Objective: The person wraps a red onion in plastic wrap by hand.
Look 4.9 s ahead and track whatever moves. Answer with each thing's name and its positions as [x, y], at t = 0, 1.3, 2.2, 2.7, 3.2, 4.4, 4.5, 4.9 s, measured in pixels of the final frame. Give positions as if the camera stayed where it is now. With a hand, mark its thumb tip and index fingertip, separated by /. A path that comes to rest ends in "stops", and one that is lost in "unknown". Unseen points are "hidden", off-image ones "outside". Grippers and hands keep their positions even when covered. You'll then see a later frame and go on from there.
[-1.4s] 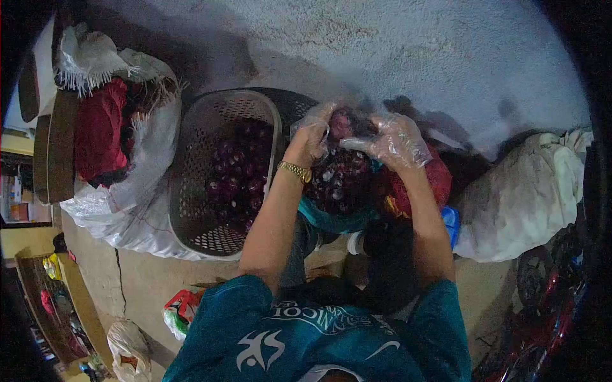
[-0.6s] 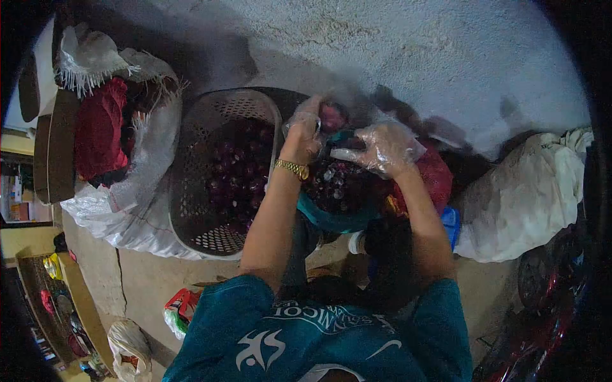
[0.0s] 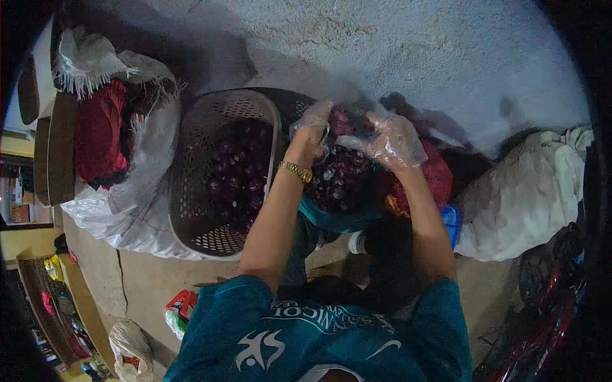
red onion: [343, 121] [311, 102] [293, 103] [303, 104] [326, 110] [339, 119] stops
small knife with red handle: [364, 127] hidden [358, 102] [368, 113] [368, 95] [363, 122] stops
left hand: [334, 100]/[342, 104] [297, 90]/[306, 86] [275, 95]/[287, 84] [288, 89]/[303, 81] [309, 93]/[322, 91] [338, 106]/[349, 98] [336, 102]/[343, 96] [340, 101]/[349, 102]
right hand: [345, 144]/[367, 123] [368, 153]/[365, 136] [369, 117]/[363, 118] [372, 114]/[367, 124] [363, 115]/[360, 123] [346, 133]/[371, 128] stops

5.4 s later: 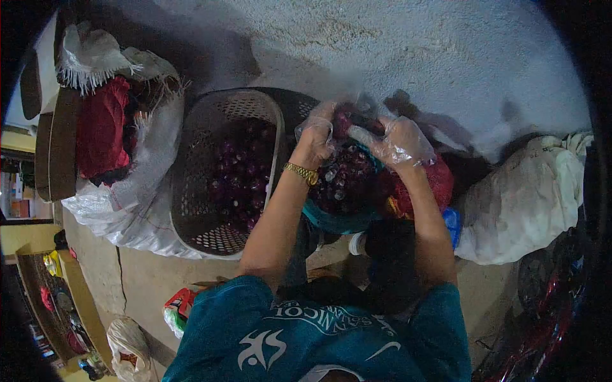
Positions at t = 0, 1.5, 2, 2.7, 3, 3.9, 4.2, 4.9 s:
red onion: [344, 119] [341, 120] [344, 123] [343, 124] [348, 124] [324, 111] [337, 114] [340, 118]
small knife with red handle: [369, 125] [367, 126] [368, 129] [369, 128] [377, 127] [353, 139] [365, 121] [362, 132]
left hand: [341, 105]/[353, 102] [336, 100]/[346, 98] [339, 102]/[348, 103] [342, 105]/[349, 106] [355, 109]/[360, 107] [314, 90]/[327, 91] [326, 94]/[337, 96] [325, 95]/[339, 97]
right hand: [353, 134]/[379, 127] [351, 144]/[377, 123] [350, 143]/[374, 129] [354, 138]/[378, 123] [367, 136]/[377, 125] [344, 155]/[367, 143] [345, 135]/[372, 122] [343, 139]/[364, 137]

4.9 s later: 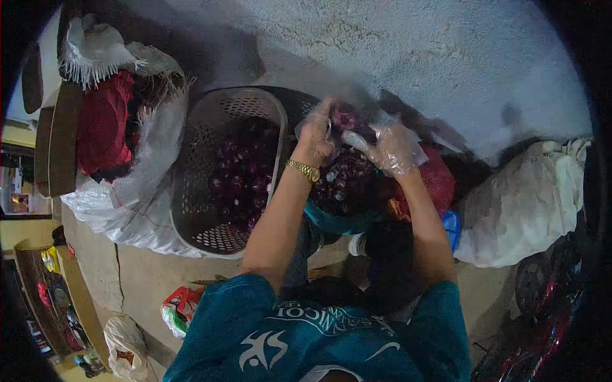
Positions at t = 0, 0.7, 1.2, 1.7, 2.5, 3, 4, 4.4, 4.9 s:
red onion: [344, 118] [323, 108] [324, 108] [344, 112] [340, 110] [343, 116] [346, 113] [349, 118] [348, 118]
small knife with red handle: [366, 133] [362, 140] [359, 146] [366, 122] [363, 120] [368, 122] [368, 120] [368, 128] [369, 121]
left hand: [330, 96]/[344, 98] [309, 93]/[321, 89] [309, 91]/[325, 89] [332, 97]/[344, 97] [324, 94]/[336, 92] [339, 97]/[343, 97] [336, 96]/[344, 94] [337, 102]/[345, 101] [336, 98]/[346, 99]
right hand: [348, 140]/[367, 138] [346, 148]/[373, 151] [343, 162]/[370, 149] [343, 131]/[364, 122] [356, 130]/[369, 124] [355, 132]/[373, 130] [352, 126]/[366, 119] [350, 134]/[370, 127] [347, 130]/[372, 118]

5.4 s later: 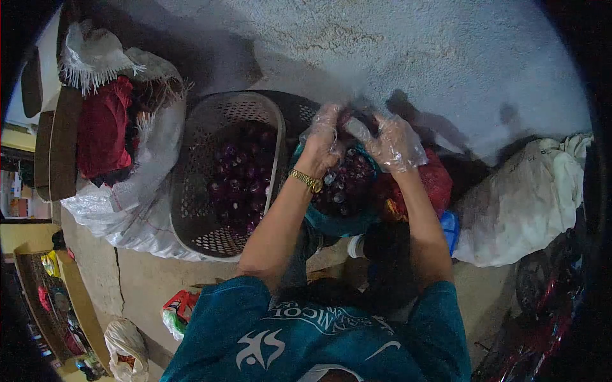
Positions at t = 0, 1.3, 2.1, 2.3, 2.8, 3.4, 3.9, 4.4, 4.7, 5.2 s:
red onion: [348, 120] [345, 118] [339, 112] [338, 113] [340, 120] [354, 125] [348, 120] [327, 109] [334, 108] [346, 114]
small knife with red handle: [368, 122] [367, 139] [366, 122] [366, 121] [370, 132] [388, 132] [395, 157] [375, 167] [380, 141] [374, 136]
left hand: [342, 102]/[350, 103] [339, 95]/[350, 100] [324, 90]/[340, 91] [325, 91]/[341, 91] [323, 96]/[339, 96] [334, 106]/[350, 101] [355, 131]/[344, 94] [337, 120]/[319, 85] [347, 124]/[328, 85] [359, 135]/[339, 89]
right hand: [349, 129]/[370, 120] [348, 145]/[364, 133] [345, 129]/[366, 118] [349, 128]/[360, 121] [351, 134]/[361, 129] [369, 133]/[379, 125] [376, 148]/[391, 123] [379, 137]/[371, 136] [375, 145]/[377, 139] [370, 147]/[377, 141]

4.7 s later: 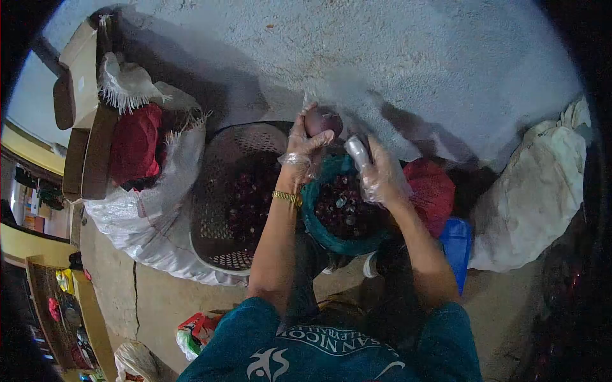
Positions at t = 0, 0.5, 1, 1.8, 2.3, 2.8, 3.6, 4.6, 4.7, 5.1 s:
red onion: [323, 123] [332, 126] [333, 127] [331, 124] [324, 123] [332, 137] [334, 139] [327, 139] [331, 140] [332, 141]
small knife with red handle: [363, 143] [358, 141] [357, 142] [354, 143] [356, 142] [358, 141] [358, 139] [354, 156] [355, 149] [356, 141]
left hand: [334, 133]/[318, 106] [344, 140]/[326, 107] [343, 141]/[327, 108] [340, 139]/[325, 107] [308, 116]/[319, 105] [302, 114]/[335, 121] [307, 114]/[345, 125] [307, 113]/[329, 124] [314, 113]/[336, 125] [318, 113]/[341, 125]
right hand: [357, 145]/[362, 144] [354, 149]/[363, 145] [356, 146]/[361, 141] [357, 151]/[360, 147] [371, 135]/[370, 130] [339, 158]/[359, 135] [341, 146]/[354, 132] [345, 169]/[361, 151] [339, 165]/[359, 146] [341, 150]/[360, 138]

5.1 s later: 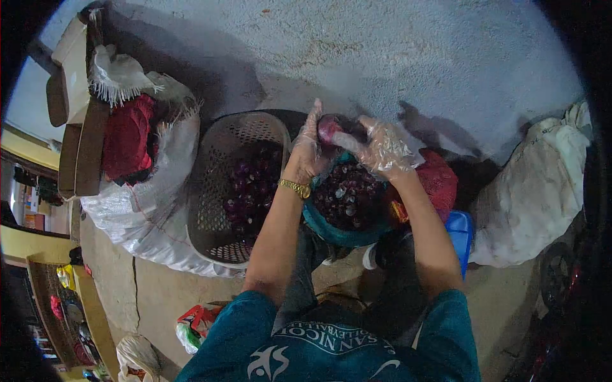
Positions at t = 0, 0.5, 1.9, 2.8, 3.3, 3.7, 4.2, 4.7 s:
red onion: [332, 130] [336, 130] [319, 125] [333, 130] [334, 131] [334, 131] [311, 123] [317, 126]
small knife with red handle: [357, 131] [360, 142] hidden [358, 131] [358, 135] [357, 138] [400, 166] [398, 165]
left hand: [317, 100]/[341, 114] [322, 102]/[345, 115] [301, 101]/[326, 109] [312, 103]/[343, 117] [314, 101]/[340, 119] [311, 102]/[346, 117] [284, 106]/[316, 110] [299, 110]/[318, 107]
right hand: [341, 140]/[361, 127] [342, 148]/[354, 141] [338, 175]/[355, 167] [337, 148]/[353, 124] [341, 147]/[355, 133] [339, 148]/[355, 133] [346, 173]/[363, 164] [352, 172]/[364, 164]

